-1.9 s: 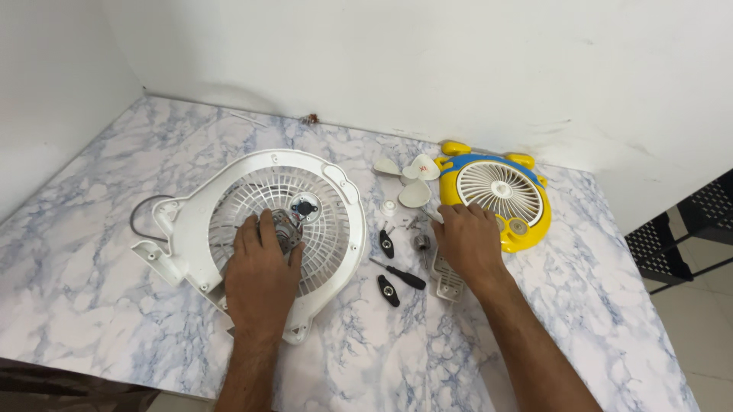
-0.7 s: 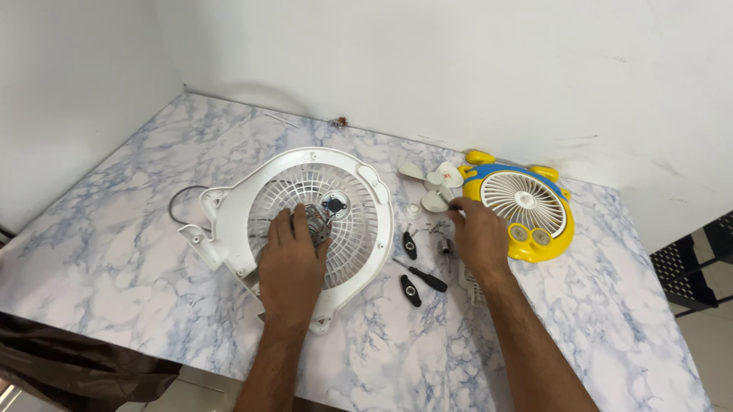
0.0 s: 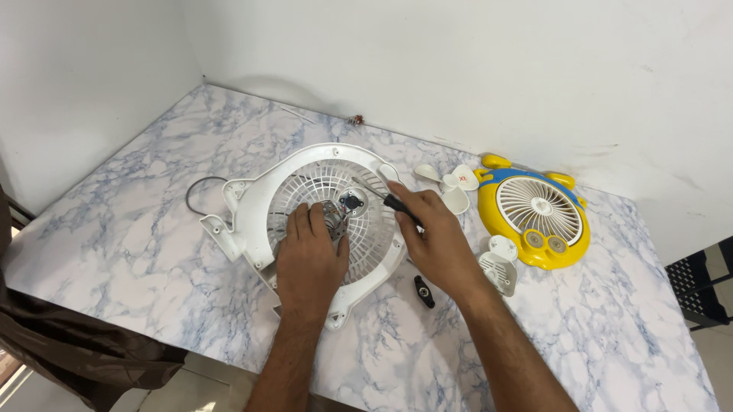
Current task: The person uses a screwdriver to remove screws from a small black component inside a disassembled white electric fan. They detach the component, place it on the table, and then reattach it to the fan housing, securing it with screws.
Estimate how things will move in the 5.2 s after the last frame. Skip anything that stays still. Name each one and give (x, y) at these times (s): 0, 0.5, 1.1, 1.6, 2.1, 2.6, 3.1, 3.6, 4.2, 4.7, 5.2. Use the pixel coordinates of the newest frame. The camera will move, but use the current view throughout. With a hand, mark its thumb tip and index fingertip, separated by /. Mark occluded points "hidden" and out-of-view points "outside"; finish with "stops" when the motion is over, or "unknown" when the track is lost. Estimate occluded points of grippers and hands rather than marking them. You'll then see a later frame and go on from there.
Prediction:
black-handled screwdriver: (389, 200) (388, 212) (386, 210) (384, 210) (381, 207) (381, 208) (380, 206) (379, 207) (379, 210) (378, 210) (373, 208)
right hand: (397, 217)/(392, 187) (387, 224)/(394, 210) (386, 218)/(397, 205) (385, 217)/(395, 206) (378, 216)/(387, 198) (380, 218)/(385, 202) (385, 215)/(382, 194) (377, 221)/(377, 187) (376, 221)/(382, 203) (380, 222)/(377, 196) (366, 223)/(372, 197)

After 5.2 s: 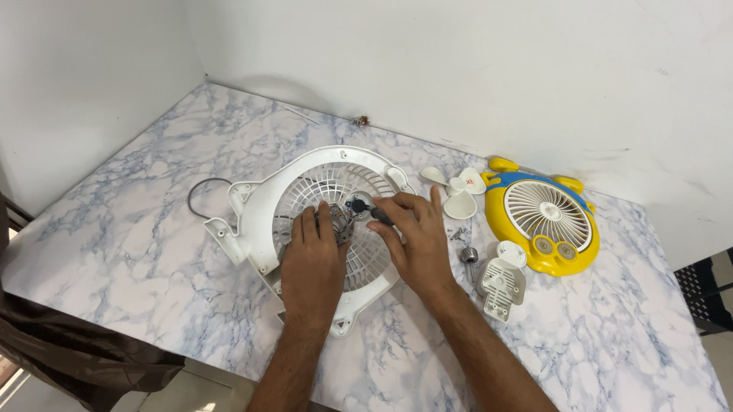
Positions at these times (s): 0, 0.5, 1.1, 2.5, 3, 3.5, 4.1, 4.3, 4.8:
black-handled screwdriver: (379, 213) (382, 209) (385, 210) (379, 212) (380, 212) (385, 212) (389, 215) (388, 216) (401, 206)
right hand: (372, 227)/(378, 201) (387, 221)/(380, 195) (392, 222)/(387, 198) (387, 231)/(381, 208) (383, 230)/(379, 204) (393, 227)/(382, 200) (396, 230)/(384, 204) (386, 227)/(382, 209) (397, 215)/(419, 176)

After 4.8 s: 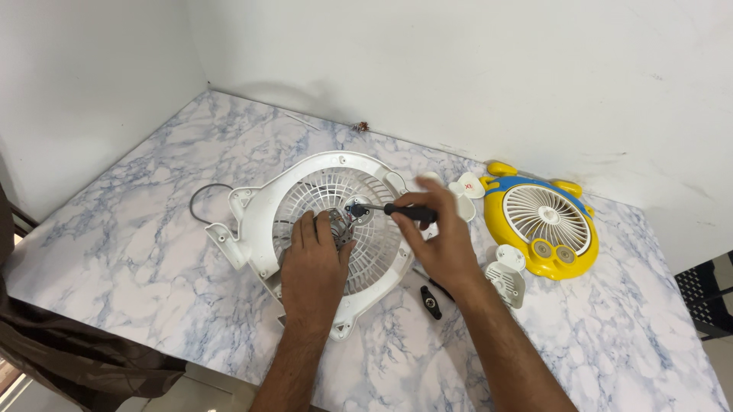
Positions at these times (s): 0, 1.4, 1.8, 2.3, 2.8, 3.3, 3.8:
black-handled screwdriver: (401, 211) (418, 228) (417, 237) (419, 240) (419, 242) (420, 230) (428, 227)
left hand: (353, 242)/(322, 215) (358, 242)/(348, 221) (356, 228)/(365, 220) (356, 229)/(363, 222) (355, 229)/(363, 218) (377, 286)/(373, 280) (361, 261)/(367, 250)
right hand: (397, 219)/(419, 180) (394, 228)/(408, 203) (394, 233)/(407, 207) (397, 235)/(410, 208) (396, 237)/(411, 209) (405, 224)/(404, 210) (413, 221)/(410, 208)

